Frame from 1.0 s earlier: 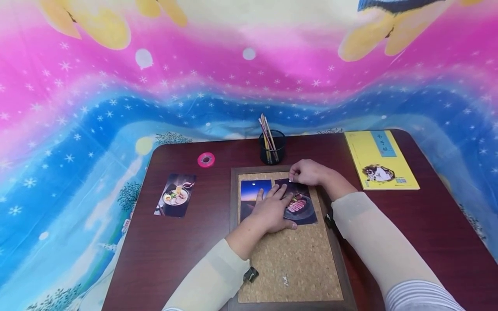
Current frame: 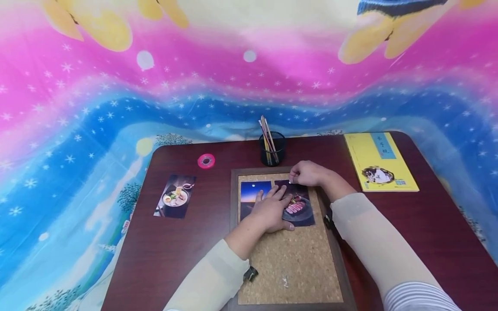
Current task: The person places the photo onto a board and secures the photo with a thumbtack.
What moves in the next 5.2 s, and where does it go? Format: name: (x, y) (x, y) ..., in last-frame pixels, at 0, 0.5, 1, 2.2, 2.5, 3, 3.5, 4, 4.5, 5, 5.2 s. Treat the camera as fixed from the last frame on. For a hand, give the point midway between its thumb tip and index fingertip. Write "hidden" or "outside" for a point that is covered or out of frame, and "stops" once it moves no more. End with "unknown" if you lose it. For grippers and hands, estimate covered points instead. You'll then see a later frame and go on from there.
right hand: (295, 181) (295, 180) (295, 181) (313, 181) (319, 183) (331, 186) (341, 191) (347, 195) stops

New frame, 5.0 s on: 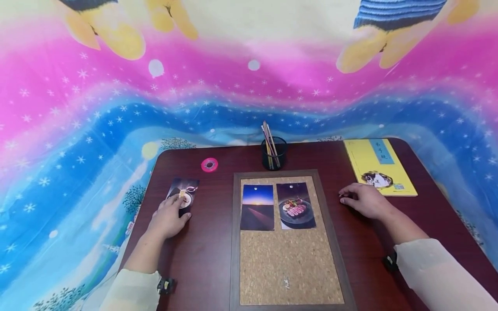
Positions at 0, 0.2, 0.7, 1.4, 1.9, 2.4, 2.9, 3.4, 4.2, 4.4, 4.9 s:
left hand: (188, 206) (188, 206) (188, 207) (185, 204) (183, 206) (178, 201) (178, 204) (179, 204) stops

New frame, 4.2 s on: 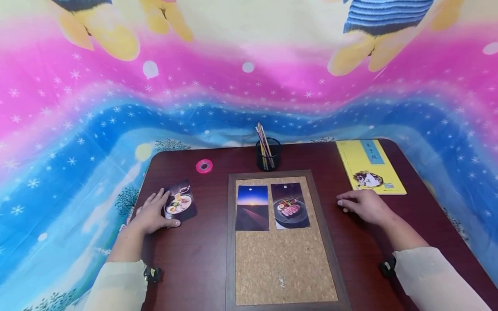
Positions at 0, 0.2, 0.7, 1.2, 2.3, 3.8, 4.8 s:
ramen bowl photo: (180, 202) (180, 202) (180, 202) (181, 202) (218, 204) (257, 244) (266, 261)
left hand: (177, 206) (177, 207) (177, 207) (178, 205) (216, 209) (256, 246) (266, 272)
right hand: (342, 202) (341, 202) (338, 203) (340, 205) (335, 210) (322, 218) (302, 234)

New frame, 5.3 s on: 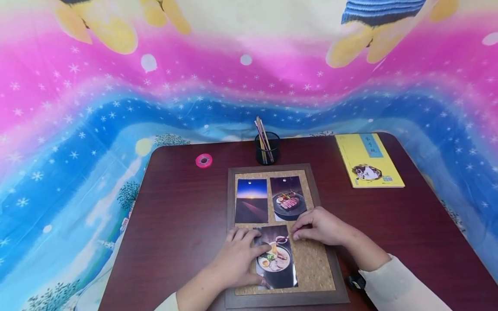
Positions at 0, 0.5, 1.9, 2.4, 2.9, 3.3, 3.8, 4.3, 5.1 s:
white thumbtack: hidden hidden (280, 237) (278, 235) (276, 232) (275, 229) stops
left hand: (272, 267) (279, 244) (281, 240) (279, 236) (273, 233) (266, 237) (267, 241) stops
right hand: (295, 237) (290, 239) (283, 245) (282, 238) (281, 235) (279, 234) (278, 232) (278, 231) (280, 228)

